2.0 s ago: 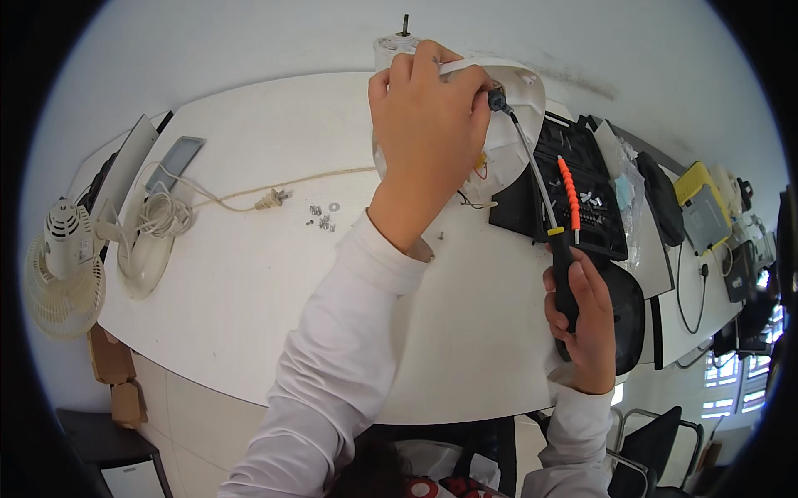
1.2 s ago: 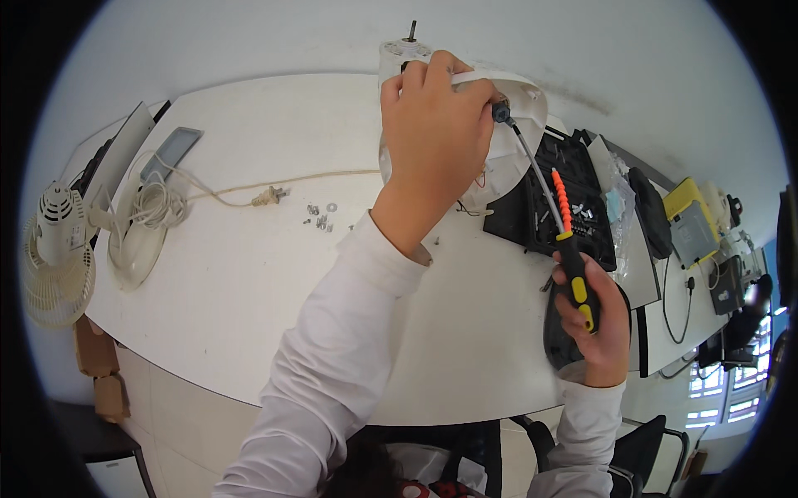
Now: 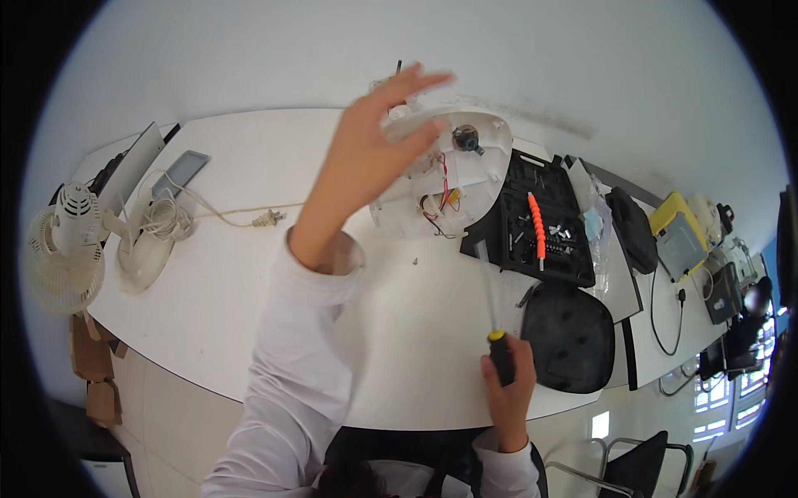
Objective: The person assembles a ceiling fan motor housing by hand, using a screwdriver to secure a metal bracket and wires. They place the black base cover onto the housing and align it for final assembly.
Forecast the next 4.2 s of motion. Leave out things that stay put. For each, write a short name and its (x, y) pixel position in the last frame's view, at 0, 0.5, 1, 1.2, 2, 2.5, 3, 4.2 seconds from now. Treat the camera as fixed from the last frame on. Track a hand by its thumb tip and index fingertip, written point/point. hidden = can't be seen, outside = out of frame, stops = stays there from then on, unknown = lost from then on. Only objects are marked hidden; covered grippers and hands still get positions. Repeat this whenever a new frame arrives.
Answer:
black and yellow screwdriver: (496, 334) (447, 357) (406, 359) (404, 358) (342, 337) (271, 304) (260, 337) (260, 337)
black base cover: (569, 336) (569, 336) (569, 336) (569, 336) (566, 342) (568, 348) stops
left hand: (438, 126)/(442, 78) (244, 235)/(231, 189) (270, 251)/(284, 214) (325, 310)/(334, 293) (277, 316)/(277, 312) (222, 299)/(222, 297) (287, 287)/(282, 253) (382, 217)/(387, 197)
right hand: (486, 359)/(497, 336) (462, 379)/(465, 356) (425, 378)/(423, 353) (431, 370)/(433, 344) (542, 390)/(546, 378) (548, 396)/(552, 390) (487, 360)/(494, 334) (425, 211)/(430, 211)

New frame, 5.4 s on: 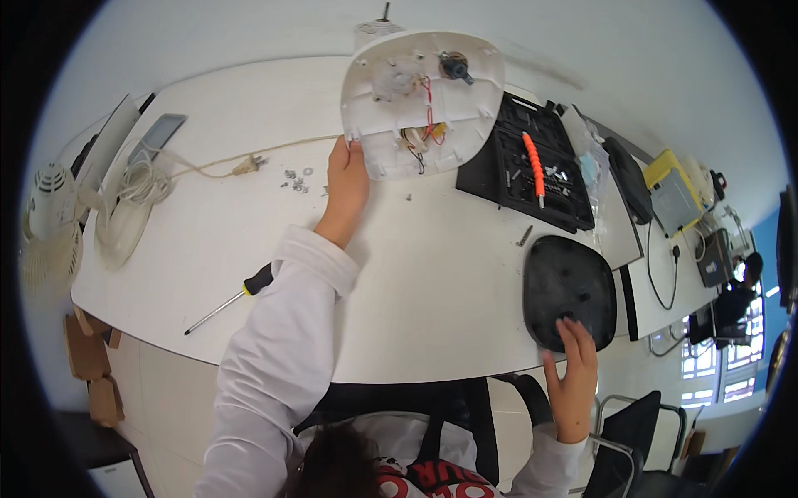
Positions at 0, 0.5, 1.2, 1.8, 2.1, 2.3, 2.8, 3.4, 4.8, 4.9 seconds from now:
white fan housing with motor: (421, 106) (420, 104) (427, 108) (420, 102) (414, 96) (430, 97) (461, 76) (459, 34) (403, 50) (392, 54)
black base cover: (569, 293) (579, 294) (485, 229) (457, 285) (447, 287) stops
left hand: (351, 140)/(362, 139) (348, 141)/(363, 142) (355, 153)/(361, 139) (349, 145)/(360, 148) (348, 139)/(358, 142) (358, 137)/(366, 141) (356, 122)/(373, 121) (396, 146)/(386, 116) (385, 149)/(378, 134) (382, 148)/(374, 139)
right hand: (546, 355)/(558, 325) (566, 357)/(574, 341) (552, 255)/(541, 228) (461, 363)/(447, 345) (494, 291)/(499, 227) (499, 193)/(521, 139) (487, 115)/(476, 115) (479, 92)/(465, 94) (446, 103)/(448, 104) (443, 104)/(448, 105)

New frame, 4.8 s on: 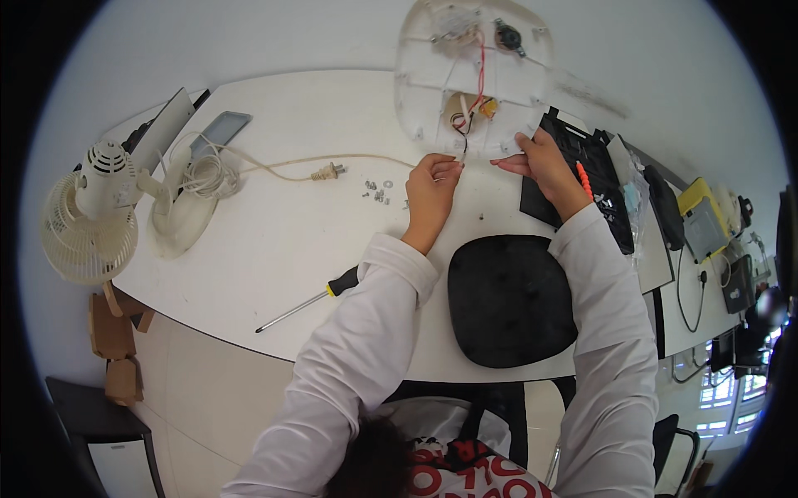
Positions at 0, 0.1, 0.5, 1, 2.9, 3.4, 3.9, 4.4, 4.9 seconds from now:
black base cover: (512, 300) (512, 300) (512, 300) (512, 300) (526, 294) (491, 155) (481, 150) (484, 151) (489, 149)
left hand: (458, 170)/(451, 156) (456, 169)/(448, 160) (454, 168)/(448, 164) (452, 173)/(446, 165) (373, 134)/(376, 100) (380, 147)/(392, 129) (395, 146)/(397, 119) (425, 158)/(403, 116) (431, 163)/(406, 116)
right hand: (514, 133)/(513, 132) (511, 133)/(513, 132) (513, 133)/(506, 132) (512, 142)/(505, 140) (583, 327)/(574, 297) (566, 176)/(567, 138) (543, 175)/(543, 150) stops

